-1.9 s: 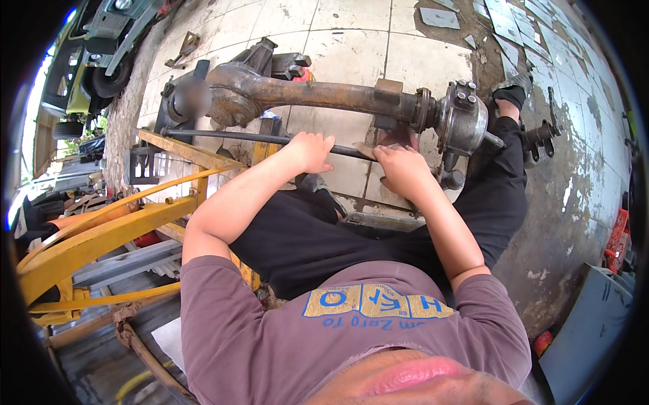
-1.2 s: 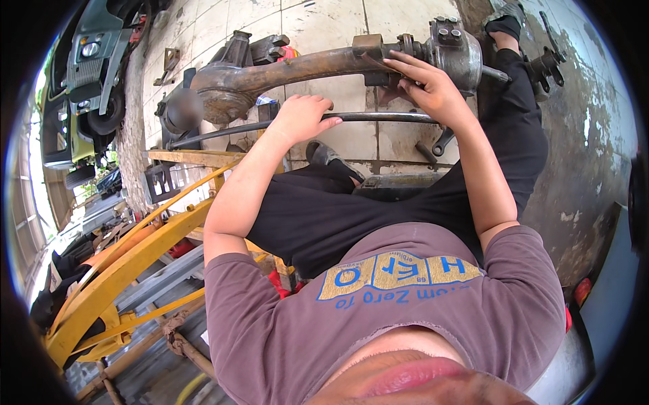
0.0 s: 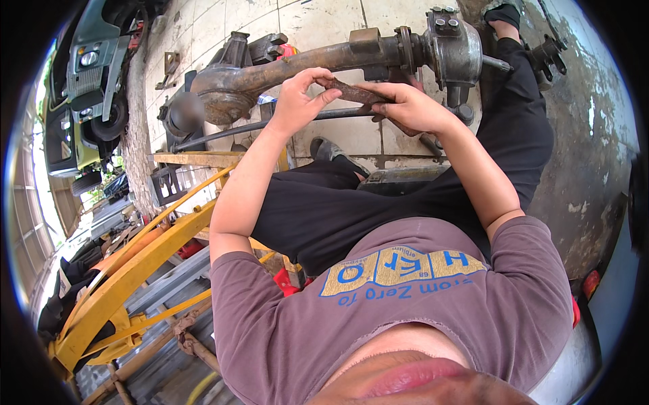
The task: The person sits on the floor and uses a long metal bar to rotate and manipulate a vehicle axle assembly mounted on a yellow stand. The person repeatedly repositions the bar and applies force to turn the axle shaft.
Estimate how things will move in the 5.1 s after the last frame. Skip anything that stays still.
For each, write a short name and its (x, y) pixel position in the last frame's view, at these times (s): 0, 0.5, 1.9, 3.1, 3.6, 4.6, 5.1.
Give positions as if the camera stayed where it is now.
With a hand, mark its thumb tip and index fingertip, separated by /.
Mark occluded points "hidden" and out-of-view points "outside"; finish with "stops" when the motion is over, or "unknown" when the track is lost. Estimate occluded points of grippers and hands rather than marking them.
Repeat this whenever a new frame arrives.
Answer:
brown piece of sandpaper: (359, 95) (349, 92) (357, 101) (380, 92) (362, 104) (361, 102) (411, 64)
left hand: (340, 92)/(332, 76) (339, 95)/(336, 76) (343, 122)/(327, 113) (339, 123)/(329, 113) stops
right hand: (376, 113)/(352, 96) (374, 113)/(350, 92) (375, 116)/(357, 101) (380, 115)/(365, 102) (375, 115)/(360, 102) (377, 111)/(361, 102) (431, 78)/(417, 62)

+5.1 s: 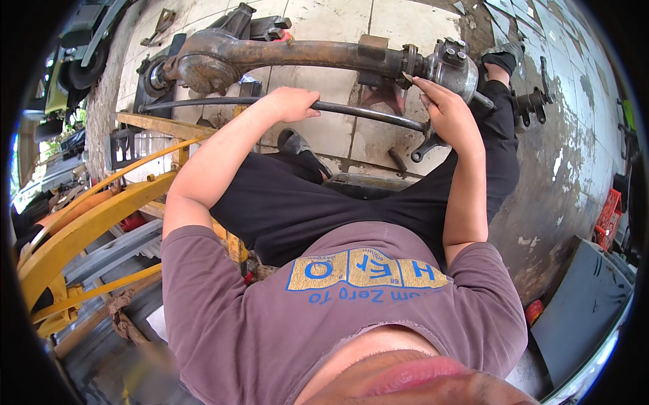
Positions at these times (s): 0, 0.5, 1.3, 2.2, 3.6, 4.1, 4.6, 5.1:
brown piece of sandpaper: (410, 79) (389, 113) (395, 107) (381, 132) (392, 108) (391, 107) (384, 104) (374, 104)
left hand: (317, 114)/(308, 103) (311, 108)/(301, 94) (315, 100)/(308, 82) (367, 126)/(376, 98) (360, 117)/(358, 107) (351, 115)/(356, 98) (348, 110)/(352, 96) (344, 103)/(345, 94)
right hand: (425, 96)/(416, 79) (400, 127)/(383, 116) (393, 133)/(389, 115) (392, 156)/(379, 131) (400, 143)/(392, 114) (403, 145)/(392, 113) (391, 141)/(385, 111) (381, 143)/(379, 115)

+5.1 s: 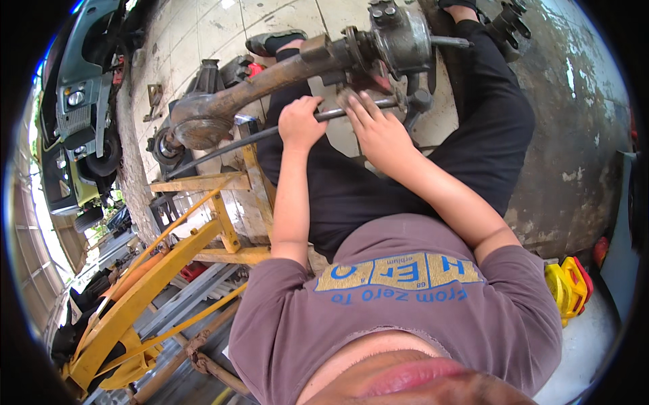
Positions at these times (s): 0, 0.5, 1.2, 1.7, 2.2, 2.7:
brown piece of sandpaper: (347, 99) (351, 103) (354, 100) (340, 110) (353, 97) (354, 94)

